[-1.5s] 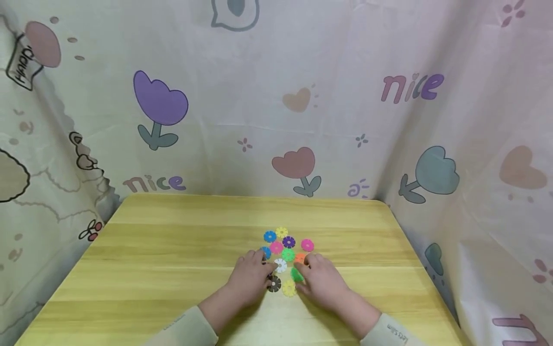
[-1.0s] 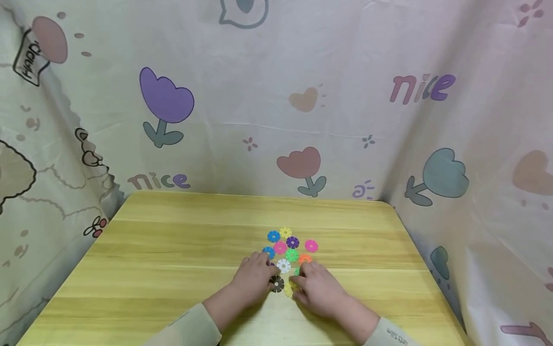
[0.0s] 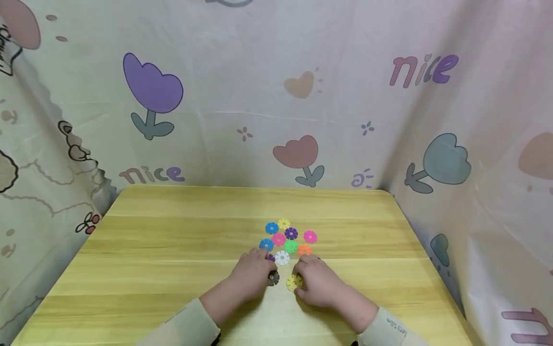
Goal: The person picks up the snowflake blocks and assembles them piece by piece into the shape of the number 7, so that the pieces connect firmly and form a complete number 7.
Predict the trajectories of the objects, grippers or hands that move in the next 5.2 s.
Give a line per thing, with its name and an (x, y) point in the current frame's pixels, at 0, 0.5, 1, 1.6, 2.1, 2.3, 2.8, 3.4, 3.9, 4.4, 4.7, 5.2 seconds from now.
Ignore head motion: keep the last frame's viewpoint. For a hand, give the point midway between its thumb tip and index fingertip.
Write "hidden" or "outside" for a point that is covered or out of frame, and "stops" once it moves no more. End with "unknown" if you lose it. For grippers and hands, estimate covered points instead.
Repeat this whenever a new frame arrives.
brown snowflake block: (272, 278) (271, 278) (269, 283) (273, 281) (277, 272) (277, 270) (278, 268) stops
yellow snowflake block: (293, 283) (294, 283) (295, 287) (295, 291) (294, 281) (293, 276) (295, 268) stops
left hand: (265, 280) (264, 281) (263, 284) (265, 285) (266, 276) (264, 274) (265, 271) (267, 271) stops
right hand: (290, 288) (290, 288) (290, 291) (290, 290) (292, 284) (293, 281) (295, 275) stops

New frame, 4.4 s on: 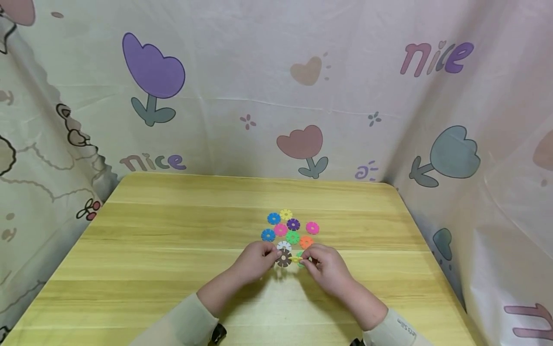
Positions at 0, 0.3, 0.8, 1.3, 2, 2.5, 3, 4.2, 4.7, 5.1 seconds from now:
yellow snowflake block: (296, 259) (296, 258) (295, 259) (296, 256) (294, 261) (290, 259) (286, 259) stops
left hand: (272, 261) (272, 260) (272, 261) (275, 255) (289, 267) (285, 264) (280, 264) stops
right hand: (295, 265) (295, 264) (294, 265) (295, 262) (290, 266) (291, 266) (308, 253) (312, 258) stops

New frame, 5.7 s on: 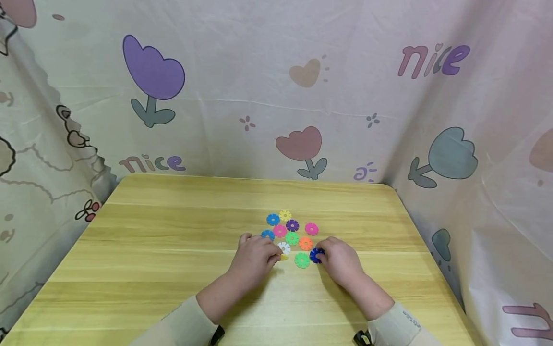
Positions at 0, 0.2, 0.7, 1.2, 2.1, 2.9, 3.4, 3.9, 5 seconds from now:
dark blue snowflake block: (317, 256) (317, 256) (314, 259) (308, 257) (304, 251) (300, 254) stops
right hand: (312, 256) (313, 256) (310, 263) (306, 262) (302, 253) (297, 254) stops

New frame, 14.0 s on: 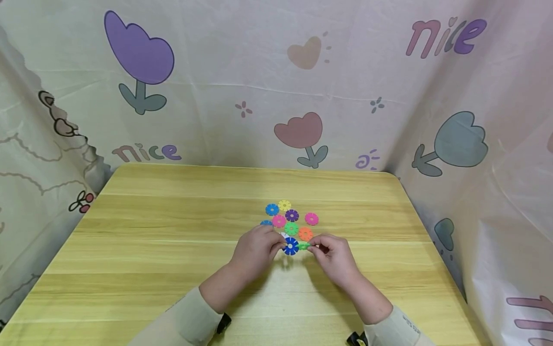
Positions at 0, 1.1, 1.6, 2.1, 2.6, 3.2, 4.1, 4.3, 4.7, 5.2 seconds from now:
green snowflake block: (304, 246) (304, 249) (303, 247) (297, 246) (295, 248) (292, 248) (293, 249) (293, 249) (292, 246) (290, 242)
left hand: (279, 248) (281, 249) (282, 247) (290, 250) (288, 250) (284, 251) (286, 252) (286, 252) (284, 248) (282, 244)
right hand: (303, 250) (301, 253) (302, 252) (295, 252) (294, 251) (307, 229) (300, 235) stops

